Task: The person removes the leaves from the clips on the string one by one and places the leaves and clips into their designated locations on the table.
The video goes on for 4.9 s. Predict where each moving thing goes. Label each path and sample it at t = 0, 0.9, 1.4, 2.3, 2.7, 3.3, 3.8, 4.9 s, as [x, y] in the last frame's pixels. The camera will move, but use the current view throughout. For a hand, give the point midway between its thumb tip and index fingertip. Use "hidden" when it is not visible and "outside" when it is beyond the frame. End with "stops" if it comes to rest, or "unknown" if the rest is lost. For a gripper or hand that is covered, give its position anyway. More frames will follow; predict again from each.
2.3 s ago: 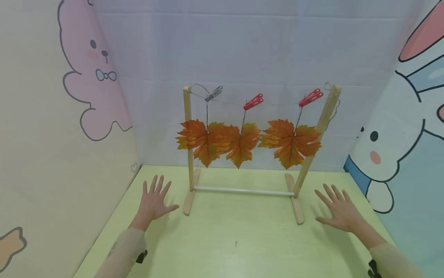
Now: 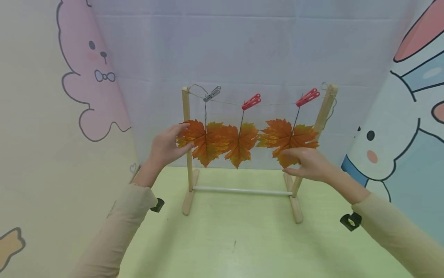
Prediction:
left hand: [191, 135] [198, 117] [202, 114] [204, 113] [206, 114] stops
right hand: [282, 163] [269, 131] [258, 117] [232, 100] [226, 95] [221, 91] [217, 90] [213, 91]

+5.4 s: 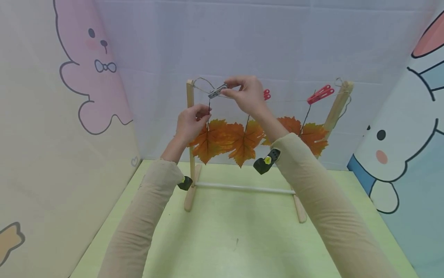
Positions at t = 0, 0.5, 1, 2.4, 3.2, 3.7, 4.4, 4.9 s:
orange maple leaf: [207, 140] [205, 141] [199, 145] [186, 164] [185, 176] [183, 185] [180, 193] [177, 200]
gray clothespin: [217, 91] [220, 86] [223, 87] [244, 114] [262, 138] [270, 159] [281, 178] [286, 187]
left hand: [210, 113] [209, 115] [204, 118] [190, 134] [191, 147] [191, 156] [189, 164] [188, 173]
right hand: [221, 87] [225, 81] [227, 83] [247, 112] [266, 140] [275, 161] [284, 180] [289, 188]

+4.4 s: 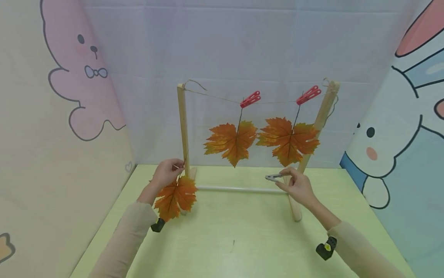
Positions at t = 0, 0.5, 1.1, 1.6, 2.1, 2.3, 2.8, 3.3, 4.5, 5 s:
orange maple leaf: [175, 196] [176, 202] [162, 218] [159, 222] [158, 225] [157, 225] [155, 225] [149, 224] stops
gray clothespin: [274, 178] [279, 186] [280, 196] [278, 203] [277, 206] [277, 207] [277, 210] [277, 213] stops
left hand: [183, 167] [183, 176] [178, 189] [179, 195] [181, 198] [182, 198] [181, 200] [182, 201] [184, 207] [183, 206]
right hand: [277, 179] [283, 188] [283, 197] [281, 203] [281, 207] [280, 208] [280, 211] [280, 213] [284, 217] [284, 217]

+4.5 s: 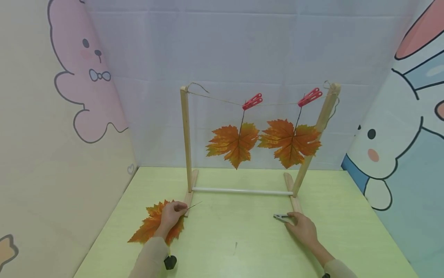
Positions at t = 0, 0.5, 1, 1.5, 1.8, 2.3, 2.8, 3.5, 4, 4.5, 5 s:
left hand: [186, 209] [185, 208] [186, 198] [194, 186] [199, 179] [215, 166] [227, 151] [239, 137] [242, 126] [244, 122] [245, 117]
right hand: [286, 219] [286, 219] [286, 217] [285, 206] [285, 197] [281, 177] [276, 151] [273, 126] [268, 111] [266, 101] [261, 97]

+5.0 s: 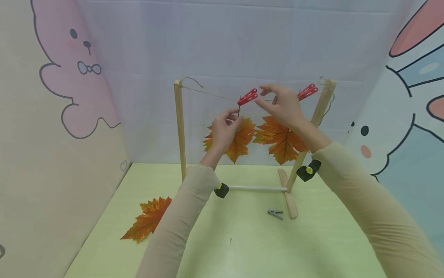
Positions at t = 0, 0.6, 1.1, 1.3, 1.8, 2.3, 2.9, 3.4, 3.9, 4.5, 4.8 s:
orange maple leaf: [237, 139] [237, 139] [238, 140] [238, 139] [237, 139] [238, 143] [235, 147] [228, 152] [222, 159] [217, 164] [213, 168]
red clothespin: [248, 97] [247, 97] [247, 99] [247, 98] [248, 96] [248, 93] [252, 89] [257, 96] [261, 112] [268, 129] [272, 136]
left hand: [240, 114] [240, 114] [239, 115] [239, 114] [239, 115] [238, 118] [234, 123] [227, 128] [220, 135] [215, 142] [211, 146]
right hand: [256, 93] [253, 93] [252, 95] [252, 95] [252, 93] [253, 90] [257, 86] [261, 95] [265, 112] [273, 130] [275, 137]

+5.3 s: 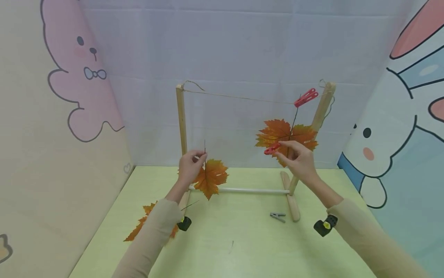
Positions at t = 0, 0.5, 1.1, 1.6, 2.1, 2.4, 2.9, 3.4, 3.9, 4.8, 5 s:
orange maple leaf: [207, 177] [199, 195] [194, 203] [189, 209] [183, 215] [180, 219] [178, 222] [178, 224] [176, 226] stops
red clothespin: [273, 149] [273, 157] [274, 166] [274, 169] [275, 177] [276, 182] [277, 186] [279, 191] [281, 195] [280, 204] [280, 204]
left hand: [205, 155] [201, 168] [196, 176] [188, 179] [185, 182] [185, 187] [184, 190] [184, 193] [184, 195] [184, 199] [184, 199]
right hand: [277, 150] [276, 157] [277, 166] [276, 170] [277, 177] [278, 181] [279, 187] [280, 191] [283, 196] [282, 203] [281, 204]

